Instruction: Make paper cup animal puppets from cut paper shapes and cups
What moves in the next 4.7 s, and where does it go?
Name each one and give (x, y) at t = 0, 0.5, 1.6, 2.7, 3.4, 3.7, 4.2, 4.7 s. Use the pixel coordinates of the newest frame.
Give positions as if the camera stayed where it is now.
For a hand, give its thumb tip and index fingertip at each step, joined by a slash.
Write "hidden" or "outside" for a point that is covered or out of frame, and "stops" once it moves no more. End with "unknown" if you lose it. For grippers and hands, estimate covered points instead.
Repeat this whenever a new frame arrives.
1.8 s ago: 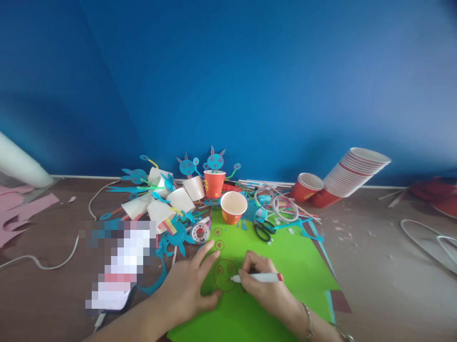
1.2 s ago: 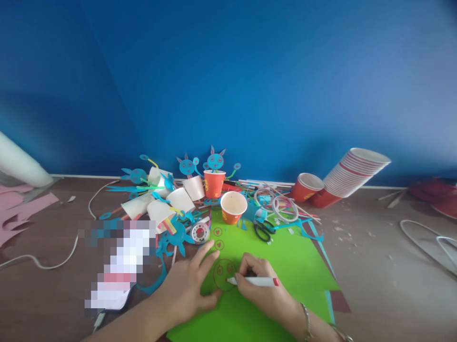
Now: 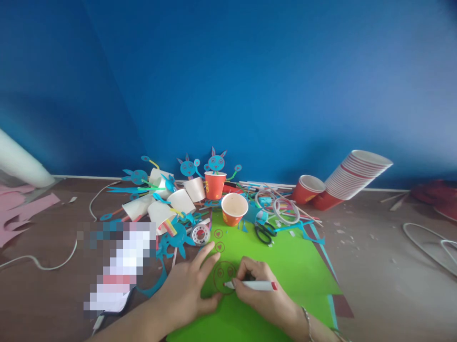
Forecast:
white marker with red end: (253, 285) (254, 285) (255, 284) (255, 283) (257, 282) (260, 277) (258, 280) (258, 281)
right hand: (234, 281)/(241, 286) (237, 280)/(245, 286) (239, 280)/(246, 287) (237, 278)/(245, 285) (239, 277)/(247, 284) (241, 271)/(248, 279) (240, 276)/(248, 283) (239, 275)/(248, 283)

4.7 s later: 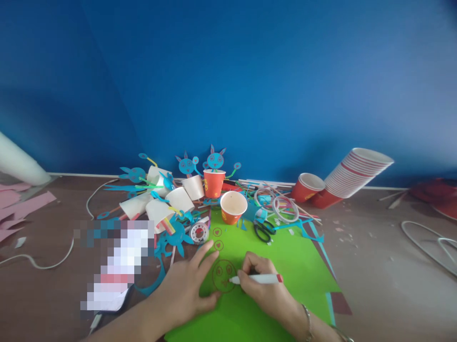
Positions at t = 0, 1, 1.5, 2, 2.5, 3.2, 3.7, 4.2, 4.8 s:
white marker with red end: (257, 279) (257, 266) (281, 243) (285, 211) (270, 204) (256, 272) (273, 269) (273, 268) (266, 244)
red paper cup: (233, 207) (233, 207) (233, 207) (233, 207) (233, 207) (233, 207) (233, 207) (252, 217) (254, 220)
left hand: (211, 293)/(217, 256) (209, 290)/(217, 255) (215, 265)/(221, 249) (236, 249)/(240, 244) (225, 237)/(231, 238) (214, 227)/(214, 228) (225, 220)/(223, 199) (238, 225)/(243, 203) (184, 198)/(195, 193)
right hand: (239, 274)/(247, 281) (239, 257)/(246, 267) (269, 229)/(269, 243) (280, 205)/(270, 201) (272, 207)/(261, 194) (263, 285)/(245, 270) (264, 264)/(250, 262) (269, 267)/(255, 266) (259, 239)/(253, 227)

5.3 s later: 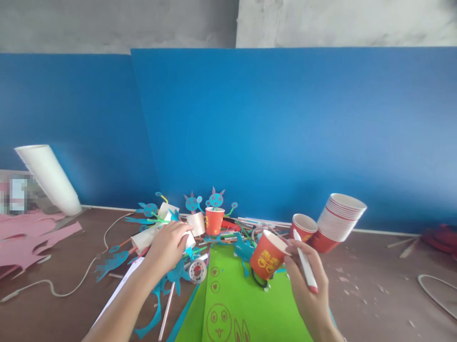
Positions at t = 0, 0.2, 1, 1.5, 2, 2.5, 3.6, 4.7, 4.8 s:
white marker with red end: (305, 261) (302, 260) (263, 279) (258, 292) (257, 290) (250, 298) (252, 307) stops
red marker cap: hidden hidden hidden (219, 270) (226, 278) (213, 288) stops
red paper cup: (268, 255) (266, 251) (231, 251) stops
left hand: (184, 234)/(193, 232) (198, 248)/(204, 251) (203, 272)/(204, 265) (219, 274)/(223, 274) (232, 284)/(235, 282) (211, 294)/(216, 296) stops
right hand: (287, 256)/(288, 246) (282, 258)/(283, 248) (254, 282)/(248, 259) (255, 282)/(250, 287) (251, 280)/(247, 288) (234, 294)/(239, 301) (236, 302)/(245, 308) (238, 303)/(244, 308) (238, 306)/(244, 310)

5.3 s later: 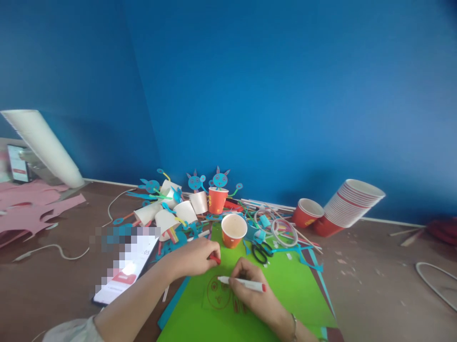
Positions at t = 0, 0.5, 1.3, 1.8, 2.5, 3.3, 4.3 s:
white marker with red end: (243, 283) (240, 285) (238, 283) (238, 284) (250, 273) (255, 274) (206, 250)
red marker cap: (216, 259) (216, 258) (216, 258) (217, 259) (217, 259) (224, 267) (185, 242)
left hand: (214, 262)/(218, 264) (214, 261)/(218, 263) (214, 262)/(218, 264) (214, 262)/(219, 264) (214, 263)/(219, 264) (226, 273)/(226, 269) (186, 242)/(185, 248)
right hand: (229, 279)/(236, 282) (225, 283)/(233, 286) (222, 281)/(231, 285) (222, 283)/(230, 286) (236, 265)/(241, 273) (238, 268)/(244, 274) (266, 256)/(260, 248)

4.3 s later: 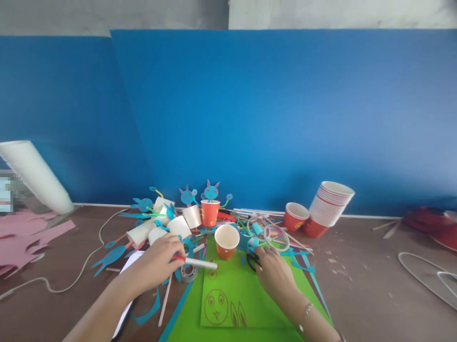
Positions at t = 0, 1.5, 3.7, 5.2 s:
white marker with red end: (200, 263) (195, 251) stops
black-handled scissors: (253, 259) (275, 292) hidden hidden
left hand: (180, 258)/(179, 264) (238, 256)/(240, 238) (227, 312)/(221, 322) (224, 307)/(220, 321)
right hand: (261, 264)/(255, 256) (291, 310)/(272, 298) unknown

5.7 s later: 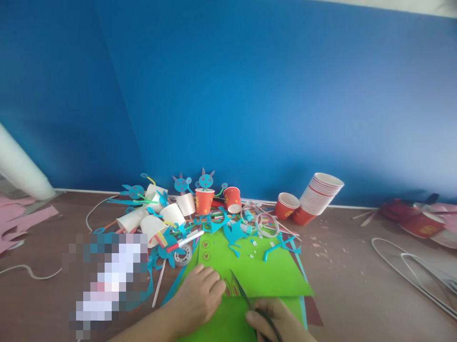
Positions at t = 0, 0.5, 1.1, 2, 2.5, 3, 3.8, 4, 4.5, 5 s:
black-handled scissors: hidden hidden (252, 282) (245, 278) (239, 276) (235, 274) (229, 261) (230, 260) (222, 254) (219, 253)
green paper sheet with bunny drawing: (250, 268) (250, 269) (246, 264) (243, 260) (240, 256) (239, 256) (234, 256) (234, 255) (233, 262) (233, 264)
left hand: (220, 289)/(217, 295) (220, 290)/(219, 299) (219, 289)/(219, 296) (214, 287)/(217, 291) (212, 284)/(217, 285) (211, 283)/(216, 284) (207, 275)/(212, 281) stops

